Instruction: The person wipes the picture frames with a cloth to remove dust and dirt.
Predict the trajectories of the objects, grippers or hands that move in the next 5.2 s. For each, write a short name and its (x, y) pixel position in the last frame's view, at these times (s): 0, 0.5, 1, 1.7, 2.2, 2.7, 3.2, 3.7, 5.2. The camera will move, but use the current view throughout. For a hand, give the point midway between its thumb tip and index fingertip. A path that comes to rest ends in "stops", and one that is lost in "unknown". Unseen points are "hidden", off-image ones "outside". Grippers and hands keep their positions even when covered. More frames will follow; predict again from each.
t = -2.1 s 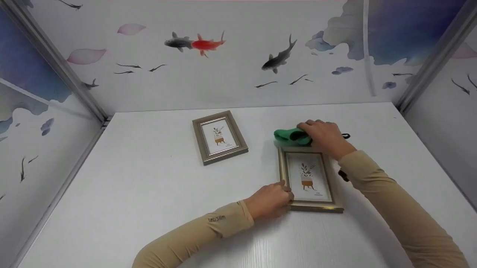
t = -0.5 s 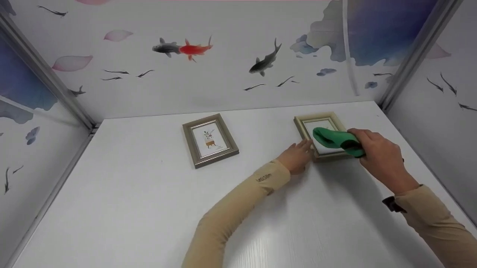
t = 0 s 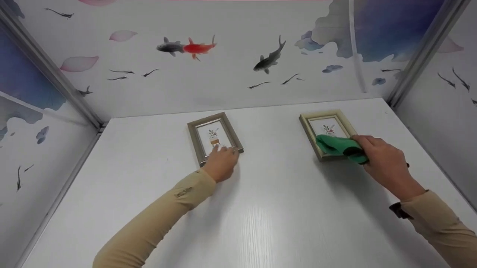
gray-brown picture frame: (215, 138) (215, 138) (222, 143) (260, 167) (276, 179) (276, 179) (283, 179) stops
green cloth with black trim: (343, 147) (340, 152) (336, 153) (314, 151) (293, 141) (279, 143) (258, 147) (274, 143) (271, 150)
left hand: (238, 160) (208, 159) (221, 164) (253, 191) (262, 205) (261, 199) (267, 206) stops
right hand: (359, 149) (357, 153) (353, 153) (328, 149) (305, 139) (285, 148) (263, 150) (279, 146) (276, 160)

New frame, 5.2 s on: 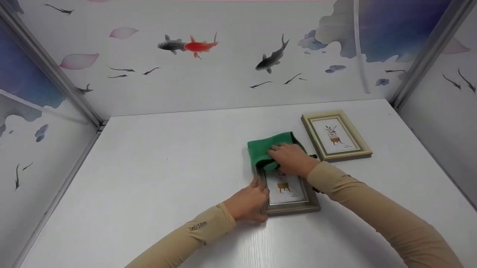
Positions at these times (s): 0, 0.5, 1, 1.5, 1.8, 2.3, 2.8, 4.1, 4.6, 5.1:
green cloth with black trim: (273, 150) (262, 156) (289, 141) (300, 151) (310, 171) (300, 145) (314, 175) (287, 147) (295, 173) (296, 178)
left hand: (269, 205) (268, 206) (269, 204) (269, 203) (269, 204) (268, 203) (268, 203) (261, 199) stops
right hand: (278, 161) (271, 166) (297, 148) (308, 164) (315, 183) (305, 152) (316, 181) (296, 156) (306, 183) (308, 187)

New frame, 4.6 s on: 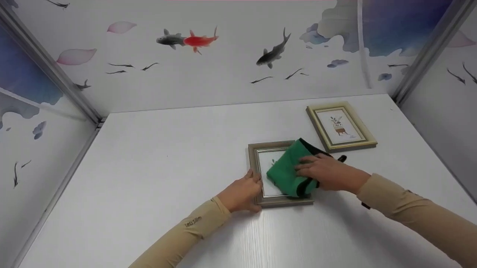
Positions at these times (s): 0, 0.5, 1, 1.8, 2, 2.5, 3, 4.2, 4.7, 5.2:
green cloth with black trim: (297, 169) (298, 174) (296, 145) (276, 149) (292, 146) (271, 151) (268, 149) (273, 155) (281, 184) (274, 155)
left hand: (263, 197) (264, 196) (271, 198) (271, 199) (273, 197) (272, 197) (274, 197) (265, 142) stops
right hand: (308, 179) (310, 184) (300, 157) (282, 161) (300, 156) (277, 162) (273, 160) (274, 165) (283, 194) (276, 166)

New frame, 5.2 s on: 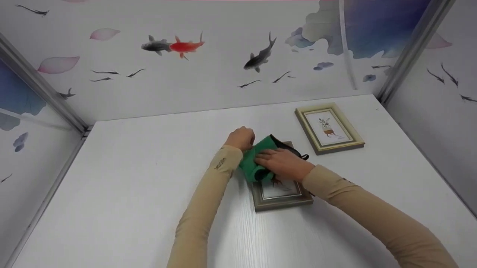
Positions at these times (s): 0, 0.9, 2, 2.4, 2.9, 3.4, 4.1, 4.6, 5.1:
green cloth with black trim: (264, 159) (263, 182) (267, 158) (282, 155) (281, 156) (273, 169) (288, 174) (272, 184) (303, 187)
right hand: (266, 170) (266, 192) (267, 169) (284, 167) (278, 167) (277, 181) (287, 184) (275, 197) (301, 200)

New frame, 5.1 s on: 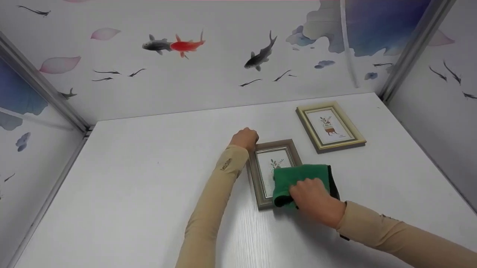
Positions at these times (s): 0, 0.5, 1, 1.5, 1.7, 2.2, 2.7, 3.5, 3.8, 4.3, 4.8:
green cloth with black trim: (304, 185) (273, 195) (304, 187) (281, 194) (271, 206) (323, 205) (279, 217) (309, 208) (324, 200) (320, 173) (268, 173)
left hand: (258, 145) (258, 145) (258, 146) (257, 145) (257, 145) (259, 145) (257, 145) (259, 145) (262, 147) (291, 201) (287, 211)
right hand: (303, 199) (279, 208) (303, 198) (283, 208) (277, 220) (320, 217) (277, 224) (312, 219) (337, 210) (335, 171) (277, 174)

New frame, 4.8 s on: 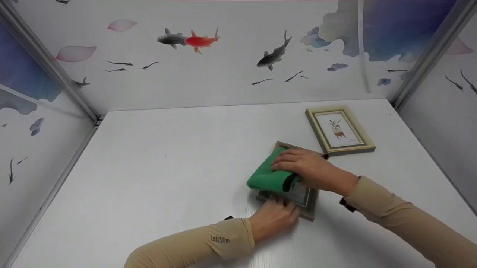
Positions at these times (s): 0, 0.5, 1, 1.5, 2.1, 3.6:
gray-brown picture frame: (292, 180) (291, 180) (291, 180) (292, 180) (293, 182) (273, 156)
green cloth with black trim: (275, 172) (257, 170) (255, 175) (262, 159) (257, 173) (317, 138)
left hand: (292, 211) (293, 209) (294, 210) (294, 208) (294, 212) (279, 177)
right hand: (284, 173) (268, 173) (265, 179) (273, 164) (268, 179) (330, 140)

